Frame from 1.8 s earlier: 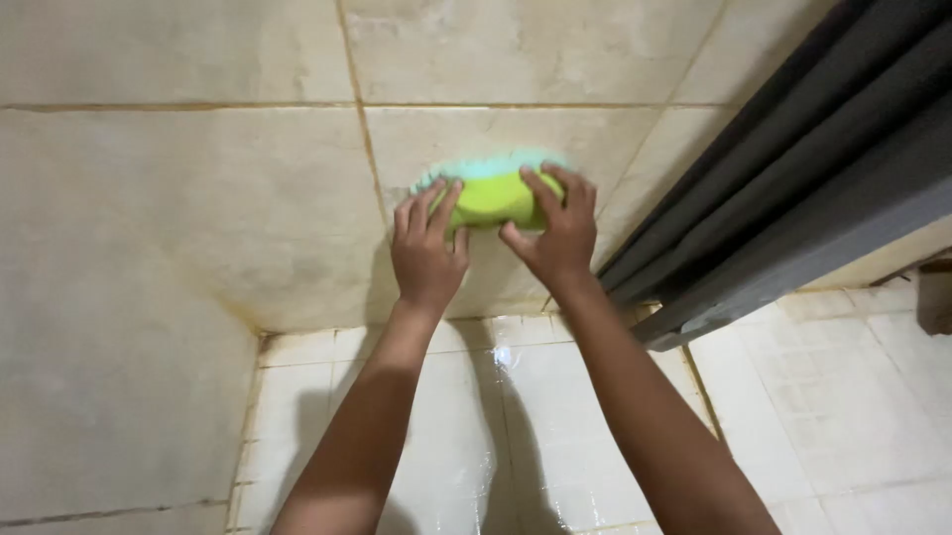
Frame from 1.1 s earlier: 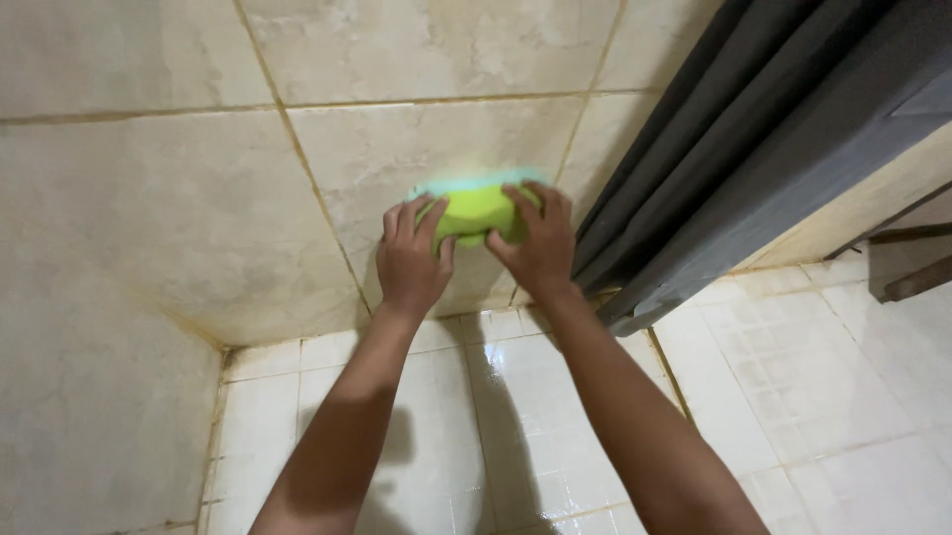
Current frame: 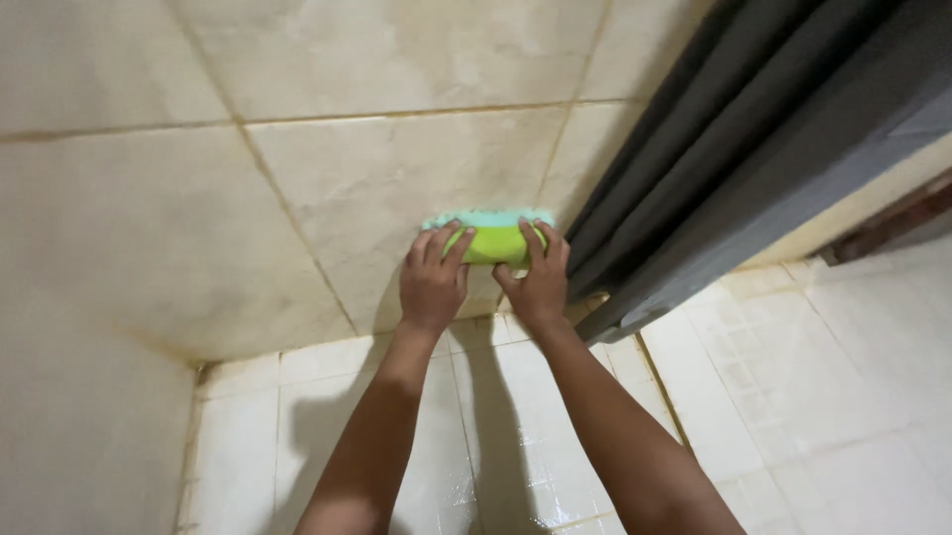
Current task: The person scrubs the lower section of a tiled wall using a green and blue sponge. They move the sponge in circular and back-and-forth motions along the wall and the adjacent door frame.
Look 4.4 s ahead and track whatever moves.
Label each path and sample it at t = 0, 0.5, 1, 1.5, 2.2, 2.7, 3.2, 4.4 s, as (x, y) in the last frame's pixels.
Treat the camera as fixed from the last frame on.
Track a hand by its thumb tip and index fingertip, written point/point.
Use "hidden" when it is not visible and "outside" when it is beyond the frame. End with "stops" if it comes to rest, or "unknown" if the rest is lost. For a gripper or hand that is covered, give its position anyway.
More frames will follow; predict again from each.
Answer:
green and blue sponge: (488, 239) (389, 158) (307, 180) (257, 153) (280, 206) (341, 275) (408, 188) (497, 272)
left hand: (464, 264)/(469, 230) (354, 190)/(339, 142) (274, 210)/(263, 164) (222, 185)/(189, 131) (249, 238)/(233, 195) (323, 305)/(308, 271) (394, 238)/(358, 204) (474, 314)/(461, 269)
right hand: (499, 269)/(522, 221) (409, 190)/(428, 131) (338, 225)/(329, 164) (300, 193)/(287, 132) (323, 245)/(302, 194) (377, 302)/(368, 263) (436, 213)/(424, 170) (512, 303)/(535, 251)

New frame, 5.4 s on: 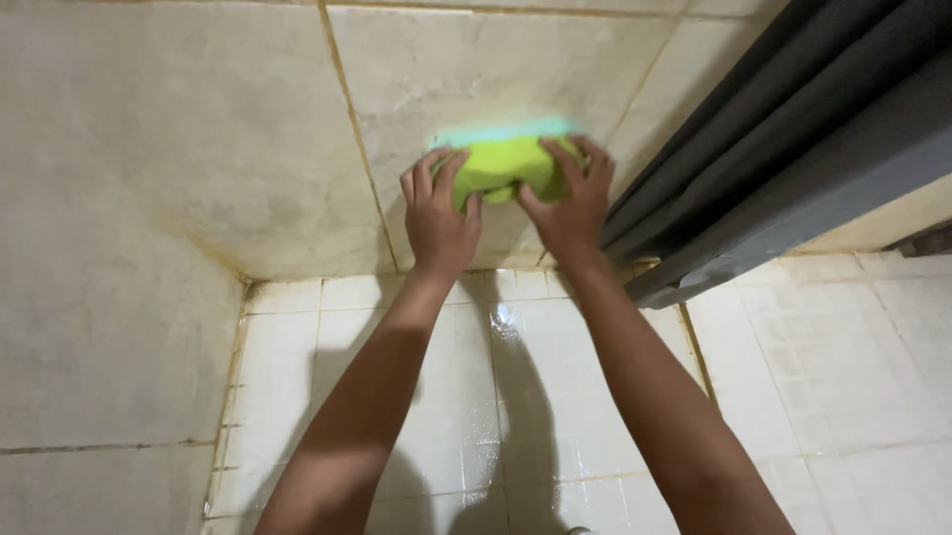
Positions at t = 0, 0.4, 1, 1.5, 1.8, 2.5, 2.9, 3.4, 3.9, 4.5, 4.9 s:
green and blue sponge: (506, 163) (520, 121) (508, 172) (512, 174) (530, 123) (545, 100) (509, 215) (595, 59) (487, 87) (325, 62) (349, 132)
left hand: (475, 200)/(467, 152) (483, 161)/(478, 103) (480, 209)/(475, 165) (486, 207)/(486, 162) (500, 170)/(491, 117) (507, 139)/(500, 78) (483, 246)/(478, 207) (547, 119)/(543, 43) (437, 132)/(424, 63) (293, 117)/(233, 45) (310, 175)/(287, 118)
right hand: (522, 191)/(544, 143) (545, 152)/(572, 87) (524, 196)/(542, 151) (526, 200)/(545, 152) (551, 154)/(581, 100) (566, 135)/(604, 74) (527, 235)/(541, 196) (621, 109)/(682, 37) (514, 117)/(548, 53) (373, 101)/(374, 20) (387, 161)/(382, 99)

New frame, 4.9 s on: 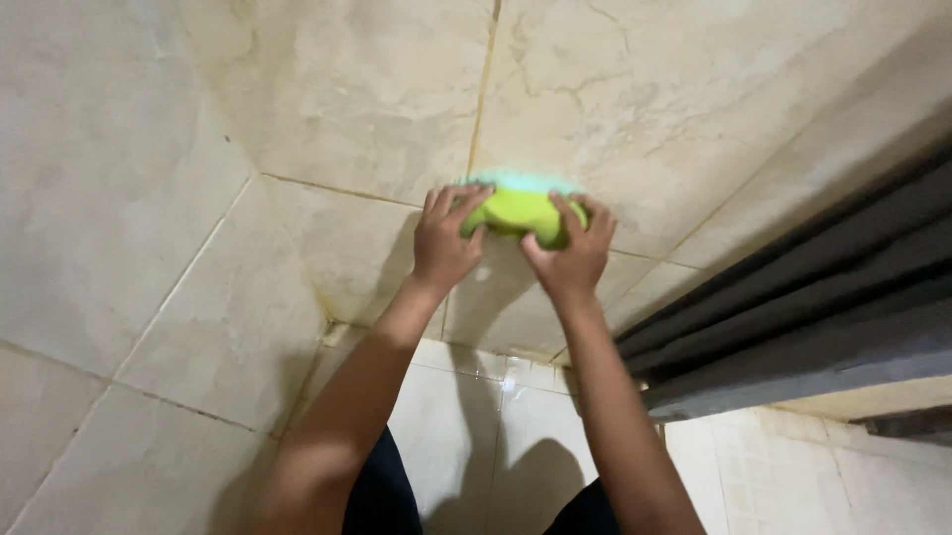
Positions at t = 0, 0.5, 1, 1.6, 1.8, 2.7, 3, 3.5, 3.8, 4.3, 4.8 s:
green and blue sponge: (521, 208) (563, 238) (615, 278) (690, 212) (691, 229) (672, 245) (729, 188) (675, 247) (640, 288) (615, 333) (648, 275)
left hand: (480, 227)/(492, 187) (525, 259)/(533, 220) (576, 293)/(598, 259) (643, 234)/(669, 196) (642, 246)/(672, 210) (625, 262)/(655, 226) (678, 212)/(702, 171) (638, 266)/(669, 235) (604, 304)/(629, 276) (578, 340)/(601, 318) (606, 294)/(618, 254)
right hand: (532, 235)/(553, 195) (578, 265)/(604, 228) (623, 301)/(653, 266) (702, 242)/(751, 204) (690, 255)/(734, 217) (674, 270)/(712, 233) (732, 212)/(779, 169) (681, 270)/(720, 237) (644, 310)/(681, 277) (611, 359)/(655, 327) (654, 303)/(703, 272)

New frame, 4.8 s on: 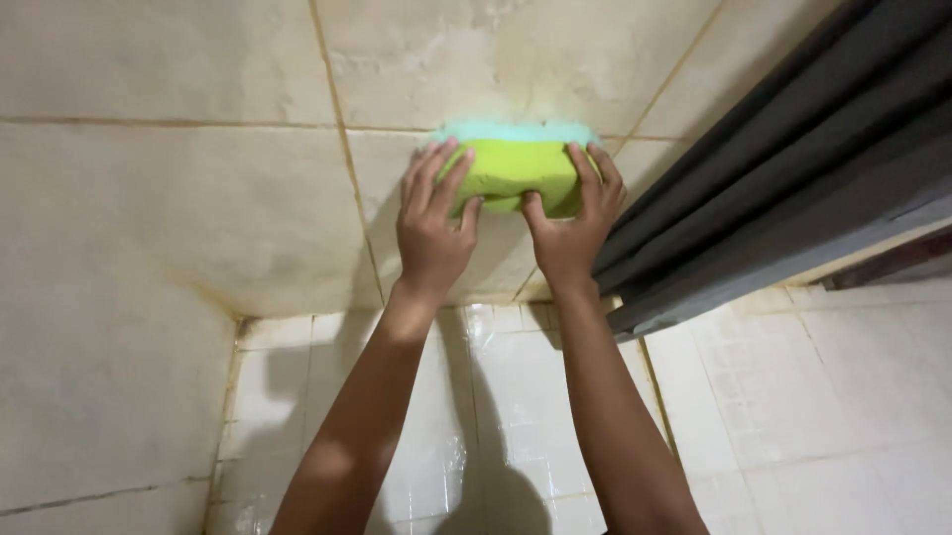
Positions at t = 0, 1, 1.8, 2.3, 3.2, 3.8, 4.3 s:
green and blue sponge: (515, 166) (469, 183) (497, 158) (512, 166) (515, 174) (515, 157) (473, 151)
left hand: (477, 199)/(471, 151) (433, 209)/(427, 164) (460, 188)/(450, 139) (475, 200)/(469, 148) (482, 204)/(475, 157) (482, 189)/(477, 138) (435, 182)/(427, 131)
right hand: (533, 194)/(572, 148) (486, 205)/(503, 159) (513, 186)/(538, 134) (529, 190)/(552, 144) (537, 197)/(566, 144) (536, 185)/(567, 133) (495, 181)/(520, 130)

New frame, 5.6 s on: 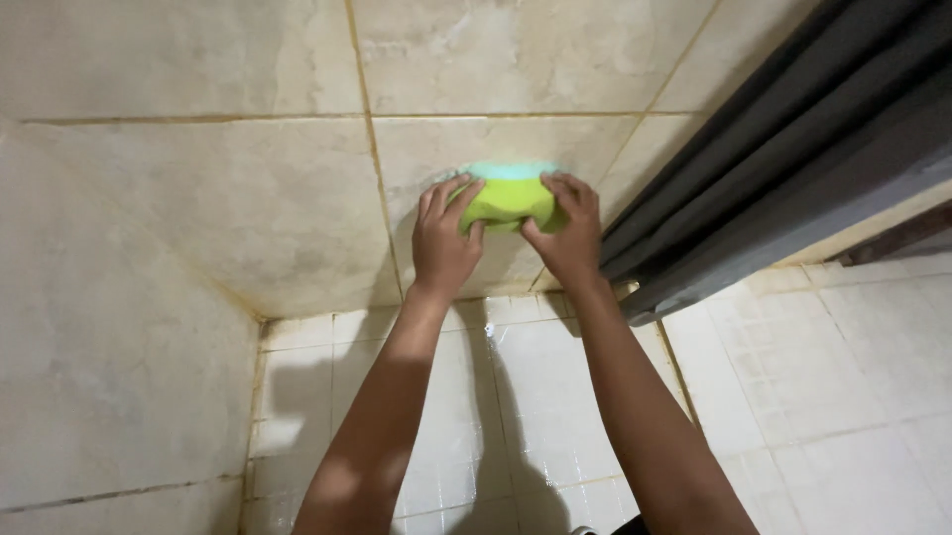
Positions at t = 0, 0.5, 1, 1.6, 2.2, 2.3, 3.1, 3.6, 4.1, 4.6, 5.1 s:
green and blue sponge: (507, 199) (520, 184) (521, 195) (529, 163) (526, 165) (526, 174) (507, 189) (481, 215) (470, 217) (442, 190) (425, 161)
left hand: (478, 223)/(481, 182) (490, 213)/(492, 168) (500, 225)/(496, 174) (507, 196)/(496, 150) (497, 204)/(500, 166) (497, 209)/(502, 172) (479, 217)/(469, 158) (460, 238)/(456, 191) (447, 239)/(445, 213) (409, 213)/(408, 180) (395, 188)/(373, 139)
right hand: (528, 221)/(542, 177) (538, 211)/(558, 160) (519, 234)/(560, 172) (549, 192)/(584, 146) (547, 193)/(562, 151) (545, 198)/(557, 160) (523, 207)/(545, 158) (500, 229)/(513, 185) (490, 227)/(498, 194) (462, 217)/(473, 166) (444, 194)/(465, 127)

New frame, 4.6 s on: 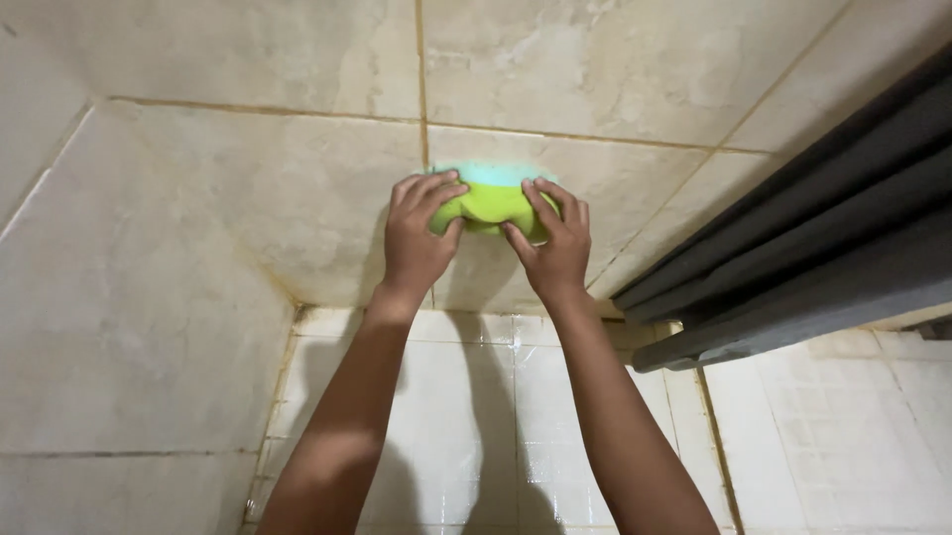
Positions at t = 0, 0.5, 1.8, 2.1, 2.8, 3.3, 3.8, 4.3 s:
green and blue sponge: (492, 201) (480, 173) (558, 228) (549, 238) (516, 268) (484, 257) (467, 240) (484, 234)
left hand: (458, 219)/(463, 188) (448, 195)/(436, 148) (530, 255)/(536, 213) (522, 262)/(525, 224) (484, 289)/(494, 255) (455, 267)/(449, 238) (442, 261)/(441, 228) (458, 259)/(458, 223)
right hand: (506, 228)/(524, 181) (493, 205)/(523, 144) (573, 254)/(596, 210) (565, 260)/(587, 224) (529, 297)/(547, 258) (504, 274)/(518, 243) (486, 266)/(491, 230) (501, 256)/(507, 218)

